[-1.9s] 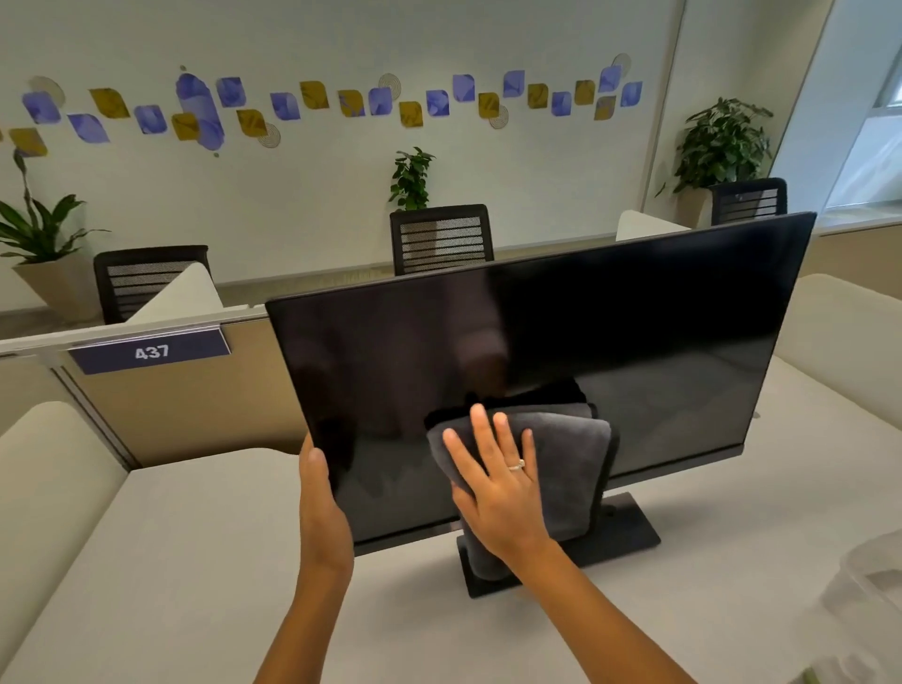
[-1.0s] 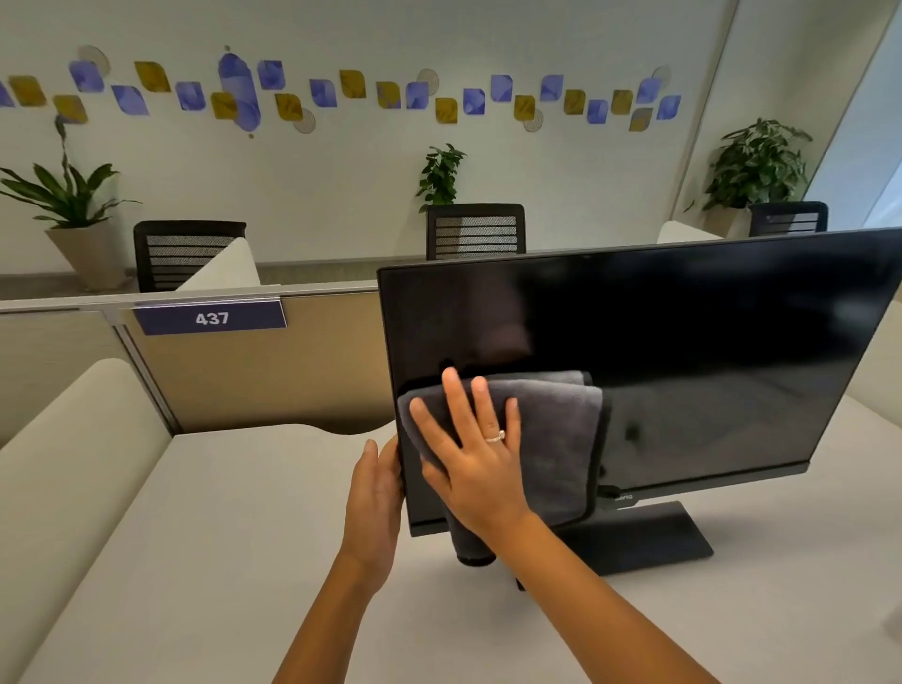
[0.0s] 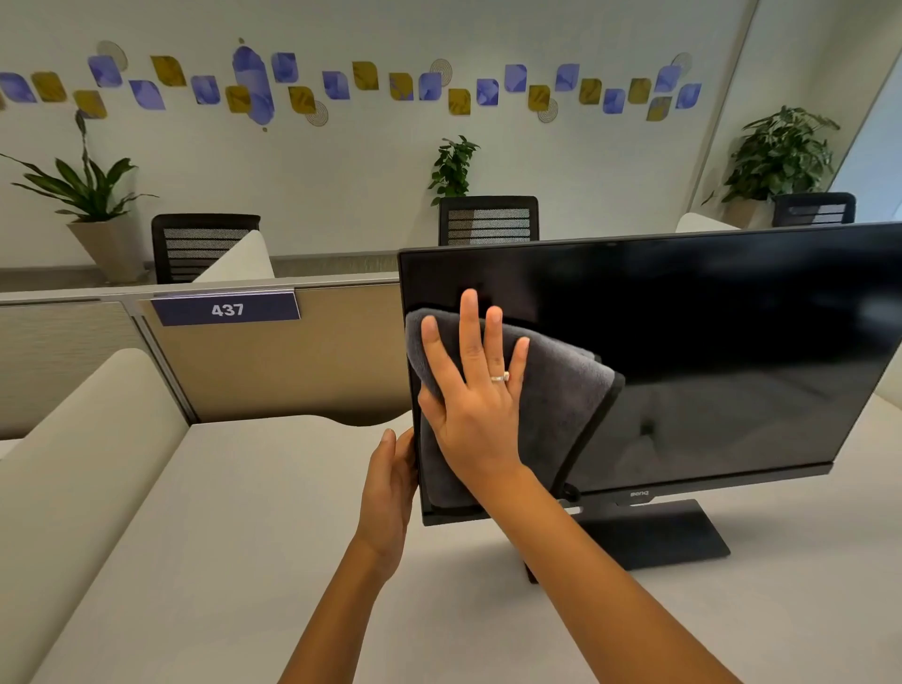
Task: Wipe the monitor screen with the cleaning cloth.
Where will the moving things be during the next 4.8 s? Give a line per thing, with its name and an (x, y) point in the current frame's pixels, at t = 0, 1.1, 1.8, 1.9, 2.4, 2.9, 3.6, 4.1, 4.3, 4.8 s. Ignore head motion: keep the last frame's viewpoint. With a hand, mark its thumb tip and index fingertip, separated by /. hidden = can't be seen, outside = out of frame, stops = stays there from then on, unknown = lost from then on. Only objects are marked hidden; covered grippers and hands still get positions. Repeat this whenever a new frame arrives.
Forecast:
gray cleaning cloth: (507, 406) (490, 415) (641, 384) (634, 411) (522, 409) (581, 390) (519, 524) (519, 545) (528, 548) (675, 534)
left hand: (395, 434)/(434, 425) (394, 439)/(433, 428) (404, 441)/(438, 429) (404, 444)/(440, 435) (402, 443)/(440, 433) (405, 446)/(436, 435) (401, 463)/(441, 454) (411, 457)/(451, 456) (415, 460)/(440, 448) (419, 464)/(420, 453)
right hand: (428, 367)/(435, 314) (400, 371)/(402, 318) (613, 313)/(672, 270) (586, 351)/(651, 304) (439, 370)/(445, 313) (541, 331)/(586, 285) (442, 524)/(430, 485) (445, 556)/(441, 523) (455, 557)/(452, 524) (611, 533)/(606, 502)

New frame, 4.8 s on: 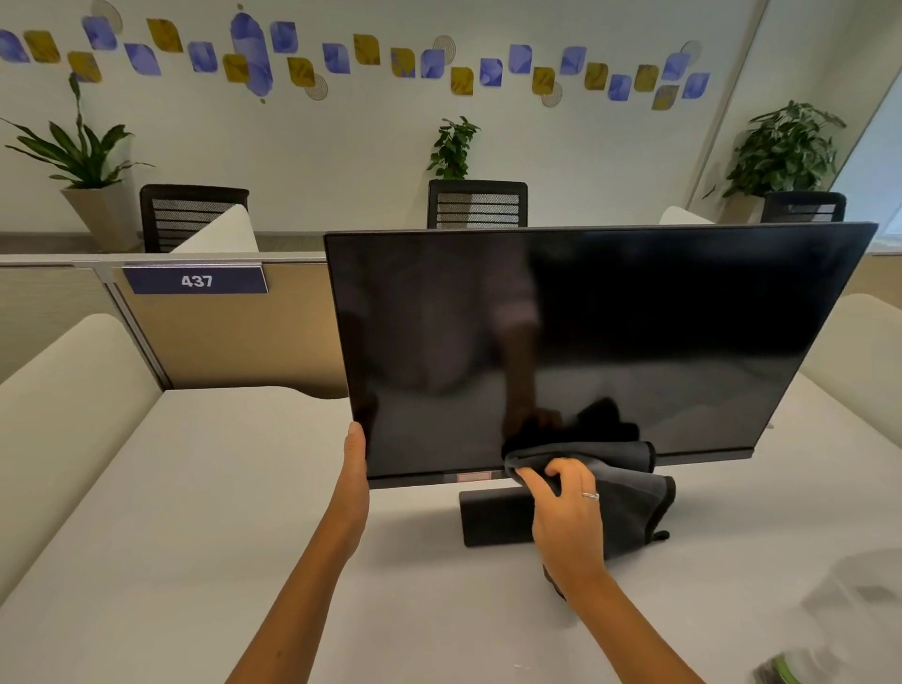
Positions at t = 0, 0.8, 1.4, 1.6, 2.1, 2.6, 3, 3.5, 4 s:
gray cleaning cloth: (595, 505) (447, 516) (577, 478) (605, 491) (567, 506) (644, 505) (698, 503) (656, 506) (745, 455)
left hand: (357, 430)/(366, 423) (342, 433)/(383, 432) (352, 435)/(360, 424) (352, 435)/(356, 427) (357, 434)/(355, 430) (511, 346)/(472, 292) (636, 238)/(609, 179) (682, 251)/(640, 222) (667, 266)/(638, 221)
right hand: (539, 503)/(536, 474) (371, 517)/(370, 489) (541, 442)/(551, 422) (552, 468)/(558, 445) (502, 496)/(504, 479) (582, 482)/(587, 461) (638, 473)/(648, 453) (588, 483)/(592, 467) (725, 405)/(732, 390)

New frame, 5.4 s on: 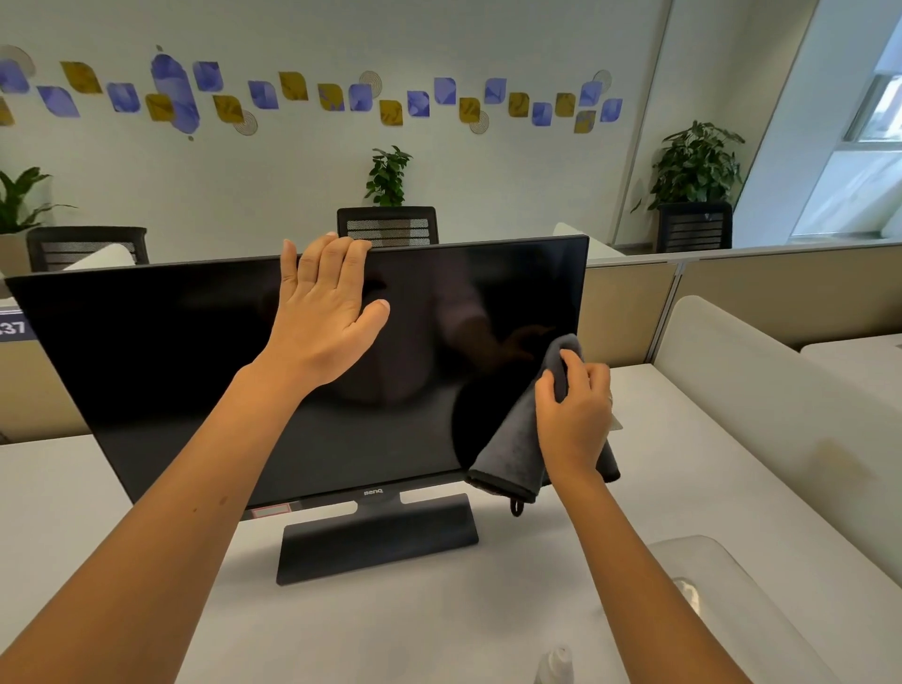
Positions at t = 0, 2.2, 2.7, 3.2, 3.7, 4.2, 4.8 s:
gray cleaning cloth: (544, 430) (537, 518) (459, 521) (425, 510) (517, 469) (581, 344) (499, 348)
right hand: (547, 371)/(564, 353) (551, 454)/(536, 495) (384, 504)/(377, 515) (415, 448)/(419, 444) (544, 392)/(551, 387) (577, 267)/(589, 251) (456, 283)/(457, 263)

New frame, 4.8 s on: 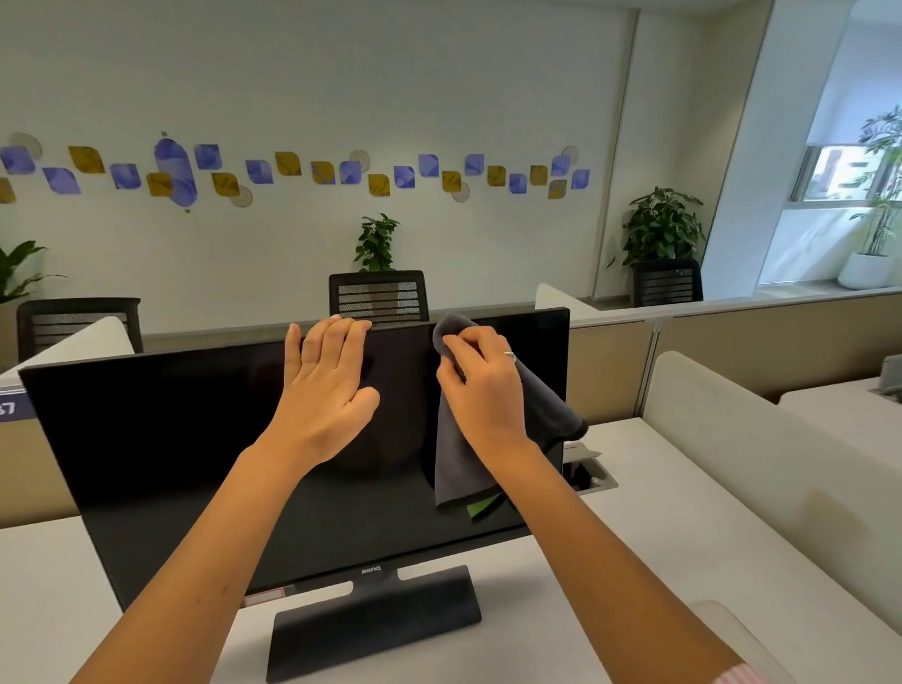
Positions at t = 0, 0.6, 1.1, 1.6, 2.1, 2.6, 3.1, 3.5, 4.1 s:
gray cleaning cloth: (493, 417) (554, 404) (524, 406) (351, 429) (160, 454) (122, 453) (192, 582) (248, 503) (175, 545)
left hand: (364, 382)/(364, 319) (359, 377)/(361, 314) (235, 393)/(188, 325) (13, 437)/(61, 420) outside/(71, 413) outside/(59, 414) outside/(69, 415) (5, 443)/(72, 416) outside/(72, 419)
right hand: (450, 357)/(450, 339) (554, 325)/(566, 311) (478, 336)/(489, 319) (305, 361)/(314, 336) (87, 392)/(95, 368) (37, 404)/(37, 385) (121, 548)/(122, 525) (248, 421)/(258, 402) (83, 540)/(80, 515)

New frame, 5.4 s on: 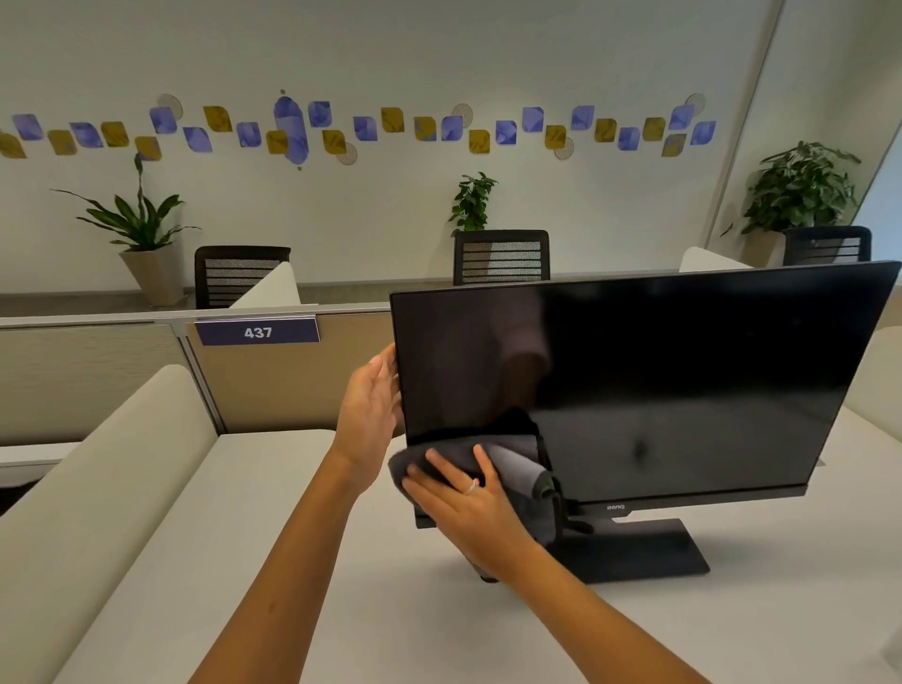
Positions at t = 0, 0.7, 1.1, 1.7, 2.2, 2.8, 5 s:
gray cleaning cloth: (486, 496) (641, 446) (579, 372) (540, 491) (650, 386) (501, 440) (756, 365)
left hand: (379, 359)/(408, 341) (397, 368)/(403, 360) (390, 373)/(403, 363) (389, 367)/(414, 354) (389, 372)/(400, 361) (392, 378)/(417, 360) (417, 393)/(406, 395)
right hand: (440, 505)/(410, 473) (610, 426)/(609, 380) (520, 355)/(526, 304) (506, 494)/(478, 462) (611, 362)/(630, 316) (443, 452)/(420, 416) (697, 348)/(711, 295)

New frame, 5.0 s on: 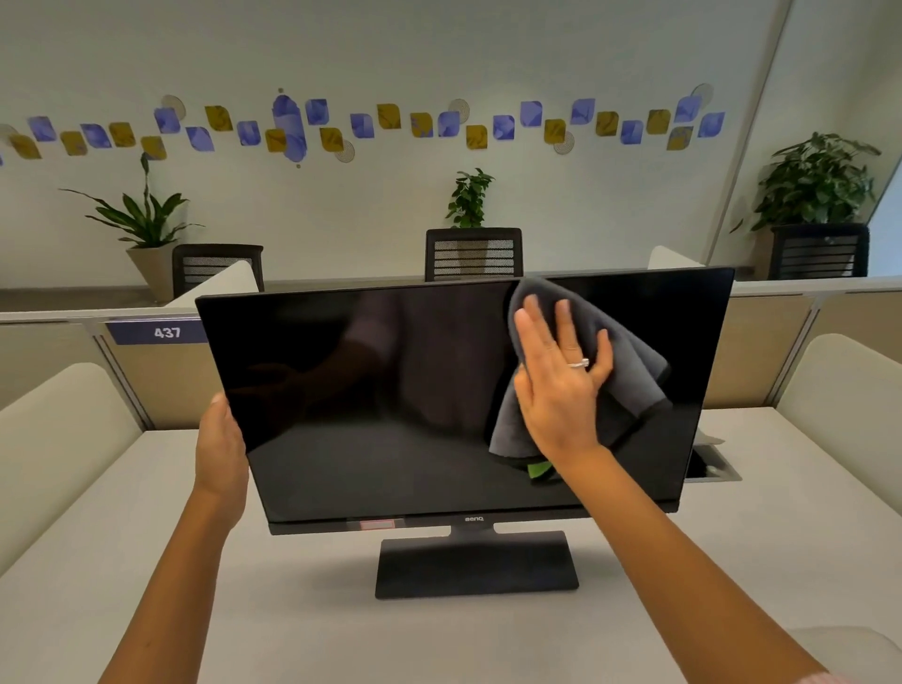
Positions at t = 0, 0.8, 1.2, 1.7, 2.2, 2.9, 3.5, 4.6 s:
gray cleaning cloth: (575, 378) (655, 447) (678, 392) (650, 454) (466, 421) (423, 500) (474, 425) (383, 533)
left hand: (226, 400)/(238, 401) (229, 398)/(231, 389) (309, 305)/(279, 259) (298, 303)/(302, 275) (285, 306)/(300, 275) (277, 312)/(291, 270) (191, 398)/(202, 372) (229, 462)/(269, 452)
right hand: (527, 357)/(526, 304) (609, 423)/(603, 382) (645, 356)/(681, 310) (606, 420)/(639, 380) (413, 412)/(408, 363) (387, 513)/(358, 472) (444, 400)/(465, 355) (354, 520)/(346, 477)

